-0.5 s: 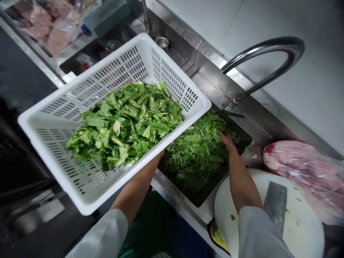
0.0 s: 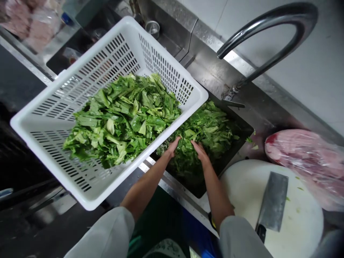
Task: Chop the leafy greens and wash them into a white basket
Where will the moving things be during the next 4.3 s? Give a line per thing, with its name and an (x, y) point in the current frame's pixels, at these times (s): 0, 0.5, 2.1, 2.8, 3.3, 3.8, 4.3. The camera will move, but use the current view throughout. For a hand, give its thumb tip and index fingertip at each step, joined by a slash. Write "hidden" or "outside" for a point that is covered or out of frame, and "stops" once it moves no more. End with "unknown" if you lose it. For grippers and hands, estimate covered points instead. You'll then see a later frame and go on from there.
chopped leafy greens: (187, 149) (217, 153) (110, 129) (120, 121) (124, 123) (100, 131) (120, 124)
left hand: (181, 135)/(182, 140) (213, 144)/(208, 142) (107, 163)/(106, 158) (121, 157)/(113, 136) (108, 160)/(108, 141) (101, 132)/(108, 121) (73, 136)/(82, 125)
right hand: (190, 140)/(192, 140) (222, 155)/(220, 148) (104, 112)/(109, 88) (126, 85)/(136, 72) (154, 120)/(153, 110) (115, 137)/(111, 118) unknown

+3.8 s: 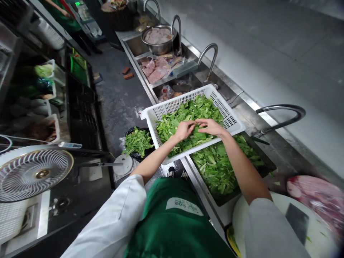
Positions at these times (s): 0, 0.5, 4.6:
left hand: (195, 126)/(197, 123) (173, 124)/(176, 121) (199, 124)/(199, 122)

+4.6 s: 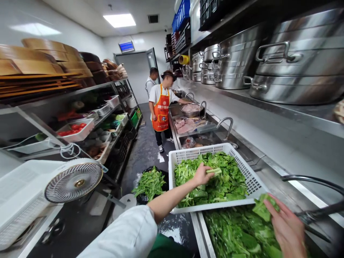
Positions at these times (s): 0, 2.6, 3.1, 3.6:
chopped leafy greens: (212, 178) outside (288, 205) (207, 176)
left hand: (215, 174)/(214, 173) (271, 242)/(258, 236) (283, 197)/(279, 191) (200, 191)/(197, 171)
right hand: (262, 197)/(266, 193) (275, 250)/(264, 246) (282, 203)/(284, 198) (211, 176)/(220, 168)

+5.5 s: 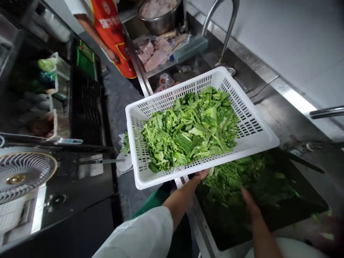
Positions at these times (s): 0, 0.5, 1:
chopped leafy greens: hidden (241, 199) (300, 124)

